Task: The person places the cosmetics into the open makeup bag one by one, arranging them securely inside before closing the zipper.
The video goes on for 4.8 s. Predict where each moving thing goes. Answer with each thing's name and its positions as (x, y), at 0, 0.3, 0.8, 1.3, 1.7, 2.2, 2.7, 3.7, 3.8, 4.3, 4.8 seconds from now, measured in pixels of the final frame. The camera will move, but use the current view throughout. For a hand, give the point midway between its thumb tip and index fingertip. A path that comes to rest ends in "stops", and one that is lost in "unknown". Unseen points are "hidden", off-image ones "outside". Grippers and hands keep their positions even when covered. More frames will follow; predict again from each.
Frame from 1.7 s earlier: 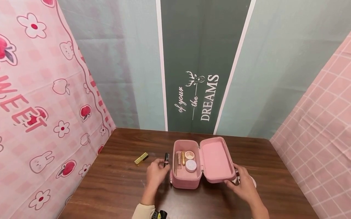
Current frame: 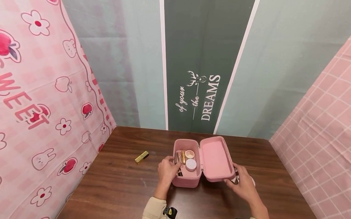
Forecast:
left hand: (180, 162) (180, 162) (176, 161) (168, 162) (162, 165) (156, 165) (149, 161) (144, 159) (143, 159) (142, 161) (143, 163)

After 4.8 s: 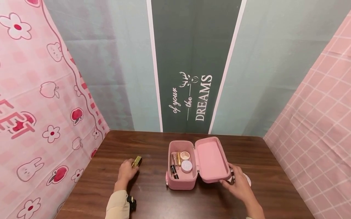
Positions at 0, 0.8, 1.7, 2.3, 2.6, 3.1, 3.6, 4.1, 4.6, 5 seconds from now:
gold rectangular lipstick: (137, 162) (138, 165) (140, 163) (146, 160) (149, 159) (152, 155) (157, 153) (161, 152) (165, 149) (167, 149)
left hand: (137, 167) (139, 171) (142, 169) (149, 166) (152, 164) (155, 161) (160, 158) (164, 157) (170, 155) (172, 155)

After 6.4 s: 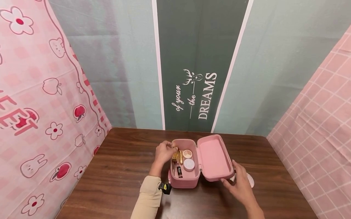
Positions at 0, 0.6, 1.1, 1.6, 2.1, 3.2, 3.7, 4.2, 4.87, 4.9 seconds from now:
pink makeup bag: (198, 162) (198, 162) (198, 162) (196, 161) (194, 161) (195, 160) (192, 157) stops
left hand: (177, 148) (176, 146) (173, 149) (171, 155) (170, 159) (169, 153) (169, 161) (170, 165) (170, 156) (170, 156)
right hand: (232, 173) (232, 174) (234, 171) (234, 161) (231, 156) (214, 171) (216, 162) (216, 160) (215, 174) (214, 175)

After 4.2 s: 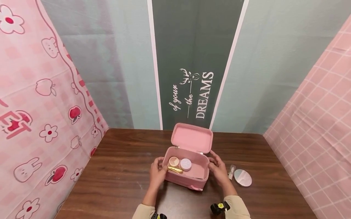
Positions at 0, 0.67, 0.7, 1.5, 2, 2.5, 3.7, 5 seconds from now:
pink makeup bag: (189, 157) (188, 158) (189, 158) (186, 156) (184, 158) (184, 158) (182, 159) (182, 161)
left hand: (168, 165) (168, 156) (168, 156) (169, 163) (170, 171) (164, 158) (161, 158) (154, 152)
right hand: (214, 159) (213, 173) (212, 174) (214, 166) (215, 160) (216, 167) (214, 164) (207, 176)

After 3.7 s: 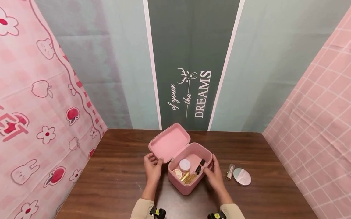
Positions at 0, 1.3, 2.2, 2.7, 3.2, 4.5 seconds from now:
left hand: (160, 158) (152, 152) (155, 172) (156, 170) (156, 170) (159, 173)
right hand: (213, 163) (206, 175) (211, 164) (214, 171) (224, 175) (235, 179)

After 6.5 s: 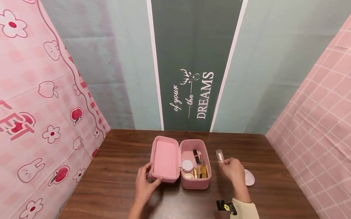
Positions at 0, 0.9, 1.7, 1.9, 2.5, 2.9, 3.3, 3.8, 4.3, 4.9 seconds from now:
clear cosmetic tube: (220, 158) (207, 151) (202, 151) (200, 155) (195, 159) stops
right hand: (227, 166) (213, 159) (207, 154) (207, 155) (204, 160) (203, 163) (212, 170) (226, 174) (235, 177) (246, 177)

